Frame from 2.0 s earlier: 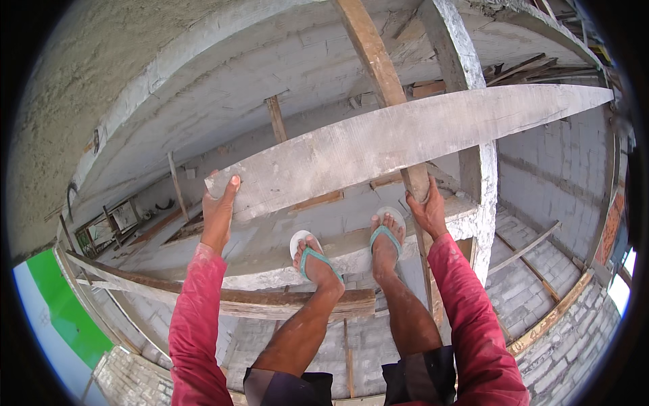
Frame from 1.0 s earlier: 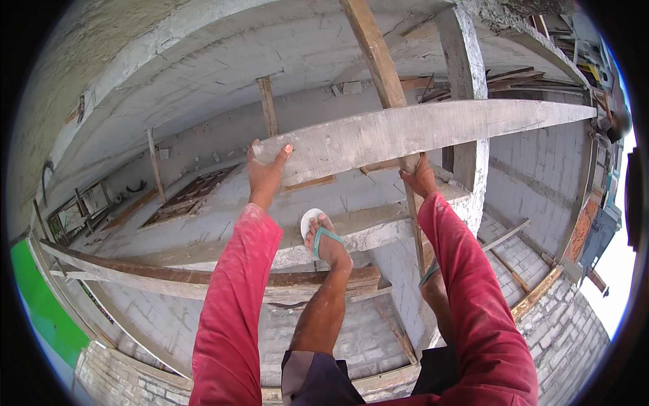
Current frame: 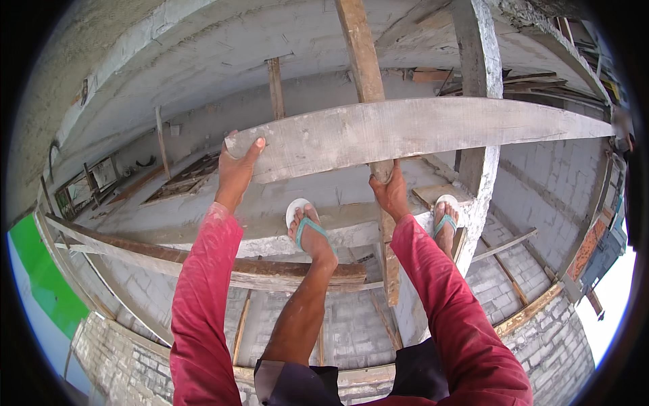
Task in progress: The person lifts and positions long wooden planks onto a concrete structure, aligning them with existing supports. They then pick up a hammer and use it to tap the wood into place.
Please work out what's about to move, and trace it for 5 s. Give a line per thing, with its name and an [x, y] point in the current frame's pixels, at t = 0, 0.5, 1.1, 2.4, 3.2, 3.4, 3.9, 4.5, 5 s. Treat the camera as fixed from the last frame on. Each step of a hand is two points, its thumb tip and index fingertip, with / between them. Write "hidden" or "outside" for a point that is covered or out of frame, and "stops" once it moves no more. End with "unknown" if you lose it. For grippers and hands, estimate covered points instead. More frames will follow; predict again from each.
smooth grey wooden plank: [406, 128] [391, 121] [375, 124] [449, 112] [391, 121] [381, 119] [386, 118] [385, 123] [389, 125]
weathered brown wooden plank: [167, 261] [167, 261] [167, 261] [167, 261] [197, 271] [212, 265] [200, 269] [224, 273] [229, 270]
left hand: [262, 139]/[239, 134] [264, 131]/[239, 126] [270, 132]/[244, 128] [292, 148]/[233, 138] [307, 285]/[310, 290] [317, 282]/[328, 276] [320, 275]/[326, 273] [324, 275]/[330, 273] [334, 275]/[346, 274]
right hand: [371, 180]/[394, 156] [349, 179]/[368, 154] [349, 179]/[370, 156] [361, 148]/[356, 92] [377, 137]/[367, 82] [378, 130]/[364, 78] [376, 131]/[363, 84] [374, 123]/[363, 77] [373, 120]/[361, 80]

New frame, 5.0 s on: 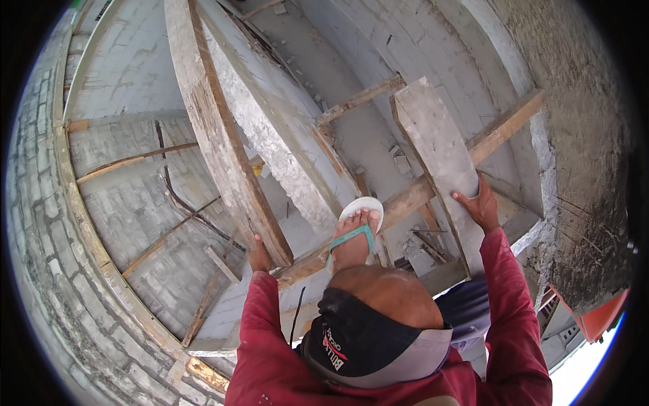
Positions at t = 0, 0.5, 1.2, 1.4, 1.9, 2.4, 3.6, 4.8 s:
weathered brown wooden plank: [210, 117] [203, 102] [194, 86] [198, 87] [222, 72] [231, 64] outside [432, 16]
left hand: [258, 234]/[258, 243] [256, 236]/[251, 245] [256, 247]/[256, 252] [265, 249]/[266, 255] [294, 243]/[293, 245] [303, 253]/[297, 252] [433, 169]/[423, 120] [393, 148]/[378, 93]
right hand: [454, 194]/[473, 171] [453, 195]/[473, 171] [450, 189]/[470, 166] [360, 230]/[365, 202] [308, 264]/[319, 221] [322, 273]/[339, 226] [514, 159]/[494, 164] [499, 148]/[493, 161]

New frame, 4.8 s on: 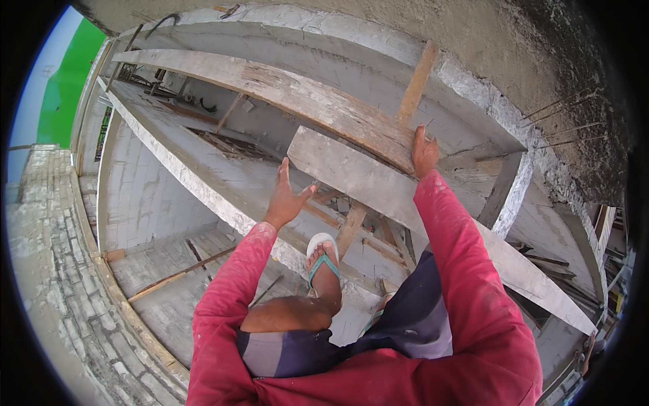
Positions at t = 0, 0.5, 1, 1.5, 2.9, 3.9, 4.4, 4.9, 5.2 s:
smooth grey wooden plank: [416, 206] [416, 206] [416, 206] [408, 206] [471, 236] [410, 193] [412, 197] [446, 214] [452, 215]
weathered brown wooden plank: [274, 85] [274, 88] [272, 85] [273, 90] [284, 88] [260, 79] [268, 77] [276, 80] [270, 80]
left hand: [312, 189]/[282, 158] [235, 248]/[219, 214] [281, 174]/[284, 171] [303, 133]/[305, 142] [315, 125]/[299, 130] [326, 126]/[307, 131] [322, 128]/[300, 134] [324, 122]/[299, 130] [327, 124]/[300, 127]
right hand: [420, 126]/[433, 140] [414, 122]/[428, 136] [420, 126]/[437, 141] [429, 134]/[447, 152] [417, 130]/[424, 149] [425, 130]/[430, 142] [423, 124]/[434, 137] [421, 123]/[430, 142] [420, 122]/[430, 143]

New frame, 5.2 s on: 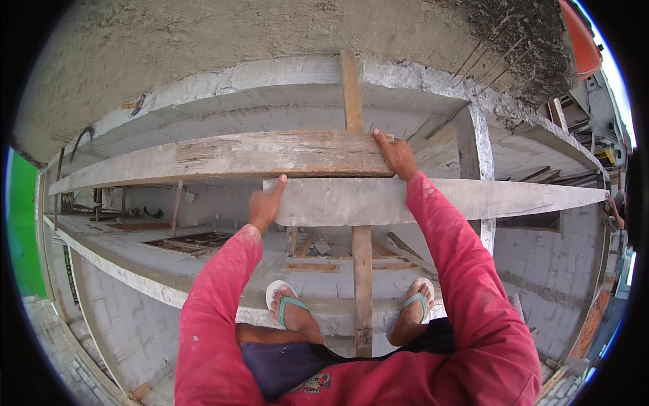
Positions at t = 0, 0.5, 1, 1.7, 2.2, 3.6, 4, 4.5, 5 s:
smooth grey wooden plank: [446, 199] [454, 199] [494, 204] [435, 202] [443, 203] [413, 197] stops
weathered brown wooden plank: [208, 157] [212, 154] [209, 149] [209, 149] [209, 149] [209, 152] [207, 151] [204, 157] [178, 156]
left hand: [287, 177]/[259, 194] [281, 179]/[256, 195] [279, 173]/[262, 185] [282, 176]/[255, 183] [276, 178]/[259, 188] [265, 152]/[265, 171] [265, 152]/[267, 171] [265, 155]/[265, 174] [265, 212]/[258, 217]
right hand: [377, 131]/[391, 146] [373, 134]/[388, 146] [386, 164]/[404, 150] [389, 161]/[402, 151] [400, 205]/[419, 195] [335, 275]/[353, 260] [334, 273]/[353, 258] [343, 222]/[358, 199] [338, 202]/[347, 168]

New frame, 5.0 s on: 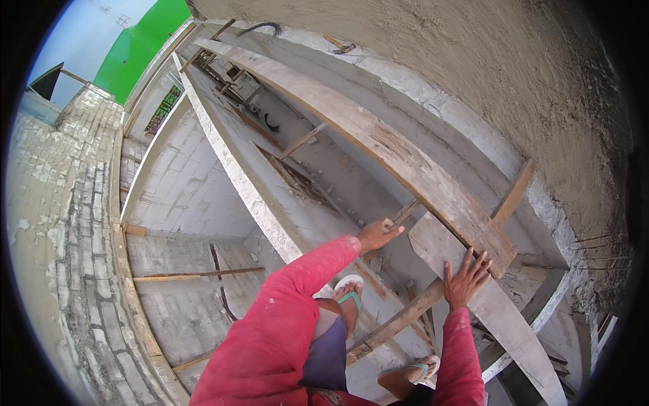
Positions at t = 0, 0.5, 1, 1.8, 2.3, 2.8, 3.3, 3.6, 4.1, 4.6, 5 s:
left hand: [403, 230]/[389, 224] [277, 345]/[271, 347] [237, 341]/[240, 347] [236, 373]/[240, 379] [226, 378]/[235, 382] [211, 341]/[223, 346] [182, 304]/[201, 310] [211, 355]/[232, 366] [172, 282]/[193, 292] [201, 308]/[216, 313] [175, 308]/[192, 314]
right hand: [450, 265]/[475, 249] [446, 282]/[476, 247] [448, 285]/[478, 251] [458, 274]/[485, 247] [487, 305]/[511, 284] [525, 295]/[539, 280] [478, 193]/[481, 197] [472, 172]/[476, 173] [462, 180]/[469, 182] [317, 114]/[342, 130] unknown

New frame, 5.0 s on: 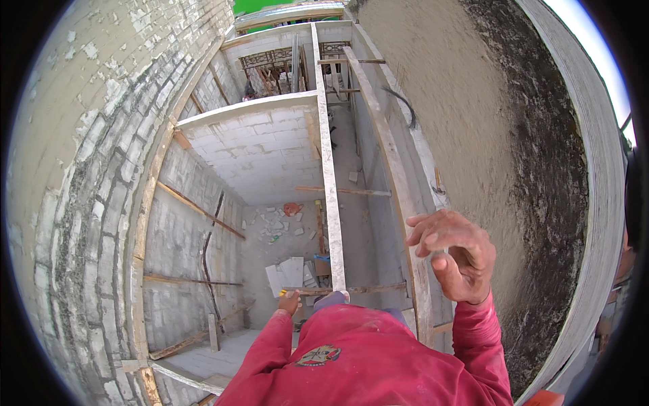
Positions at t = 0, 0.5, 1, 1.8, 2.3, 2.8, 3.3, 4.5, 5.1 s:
left hand: [299, 289]/[300, 293] [299, 293]/[300, 297] [297, 292]/[299, 296] [285, 292]/[286, 296] [278, 287]/[280, 292] [270, 233]/[273, 240] [277, 205]/[277, 214] [281, 116]/[281, 124] [287, 94]/[287, 101]
right hand: [432, 261]/[430, 244] outside [358, 378]/[353, 379] [413, 274]/[412, 269] [417, 280]/[416, 281] [398, 203]/[399, 206] [397, 192]/[397, 196] [373, 96]/[374, 99] [371, 83]/[371, 87]

